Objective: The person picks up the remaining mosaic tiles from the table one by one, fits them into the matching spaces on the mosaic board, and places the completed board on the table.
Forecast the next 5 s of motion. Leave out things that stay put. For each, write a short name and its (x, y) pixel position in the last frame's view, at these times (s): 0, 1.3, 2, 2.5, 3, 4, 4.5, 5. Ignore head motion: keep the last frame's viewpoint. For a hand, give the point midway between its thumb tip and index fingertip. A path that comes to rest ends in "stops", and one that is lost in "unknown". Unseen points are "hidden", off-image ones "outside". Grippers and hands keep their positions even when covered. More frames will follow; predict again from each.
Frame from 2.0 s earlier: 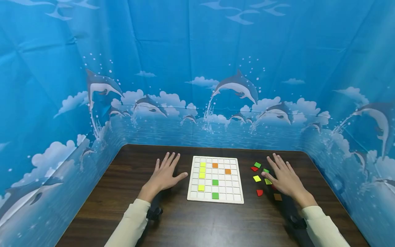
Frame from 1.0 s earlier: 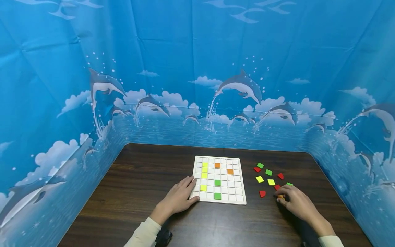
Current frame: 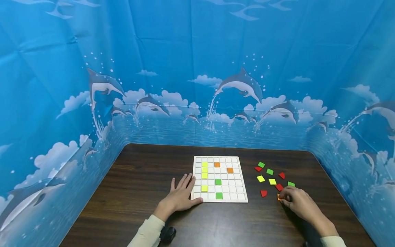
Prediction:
orange square tile: (280, 198) (258, 183) (243, 174) (234, 169) (227, 166) stops
right hand: (275, 202) (255, 188) (240, 179) (229, 173) (223, 170) (219, 169) (219, 170) (222, 167)

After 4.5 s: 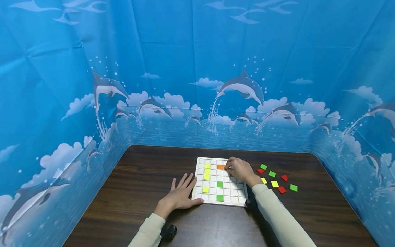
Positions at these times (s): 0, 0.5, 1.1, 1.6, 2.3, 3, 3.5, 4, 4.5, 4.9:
red quarter-circle tile: (266, 196) (266, 196) (266, 196) (266, 196) (266, 196) (266, 194) (265, 194) (265, 191) (262, 188) (257, 184)
right hand: (221, 172) (224, 169) (236, 167) (246, 172) (259, 187) (260, 197) (261, 195) (260, 193) (258, 189) (252, 186)

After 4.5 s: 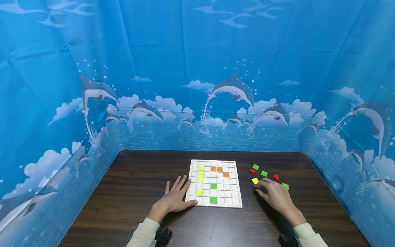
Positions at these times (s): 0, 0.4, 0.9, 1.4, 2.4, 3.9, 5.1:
red quarter-circle tile: (255, 188) (250, 184) (239, 177) (233, 174) (228, 169) stops
right hand: (251, 189) (245, 186) (235, 181) (229, 177) (224, 171) (221, 172) (227, 173)

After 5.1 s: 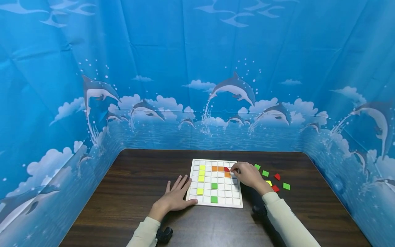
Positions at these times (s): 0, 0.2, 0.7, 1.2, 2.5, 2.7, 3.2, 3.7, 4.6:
right hand: (228, 173) (231, 173) (243, 175) (258, 176) (275, 176) (274, 176) (274, 176) (273, 175) (272, 173)

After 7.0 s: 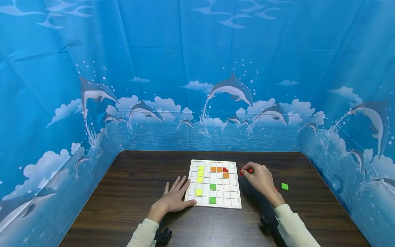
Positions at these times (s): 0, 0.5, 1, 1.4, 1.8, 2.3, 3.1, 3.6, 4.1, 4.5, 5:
red quarter-circle tile: (242, 172) (236, 174) (232, 177) (228, 180) stops
right hand: (238, 170) (232, 172) (228, 175) (225, 178) (222, 180) (221, 181) (222, 183) (223, 184) (228, 183) (239, 182) (257, 185)

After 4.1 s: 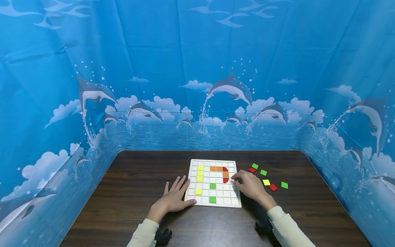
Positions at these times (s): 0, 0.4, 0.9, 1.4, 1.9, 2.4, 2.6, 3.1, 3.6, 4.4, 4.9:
red square tile: (273, 187) (273, 187) (272, 187) (271, 187) (272, 187) (272, 188) (272, 188) (270, 187) (263, 183) (247, 179) (239, 178)
right hand: (228, 182) (239, 182) (257, 184) (266, 190) (269, 190) (269, 191) (268, 191) (267, 189) (260, 186) (245, 182) (235, 181)

